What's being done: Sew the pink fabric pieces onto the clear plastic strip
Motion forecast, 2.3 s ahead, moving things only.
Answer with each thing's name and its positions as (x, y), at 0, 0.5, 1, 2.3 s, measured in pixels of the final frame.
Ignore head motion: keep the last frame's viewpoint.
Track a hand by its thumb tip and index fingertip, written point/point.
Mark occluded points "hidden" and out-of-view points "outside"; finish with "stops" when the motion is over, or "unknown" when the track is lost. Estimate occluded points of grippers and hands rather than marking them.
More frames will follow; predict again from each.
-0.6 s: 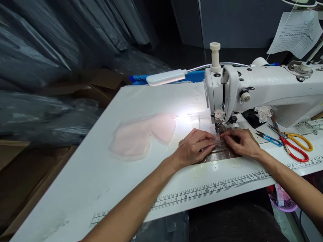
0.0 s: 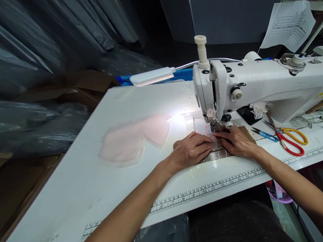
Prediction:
sheer pink fabric piece with clear plastic strip: (207, 136) (208, 135) (206, 132) (205, 129)
left hand: (212, 147)/(213, 148) (212, 150)/(214, 150) (209, 154)/(212, 151) (208, 146)/(211, 134)

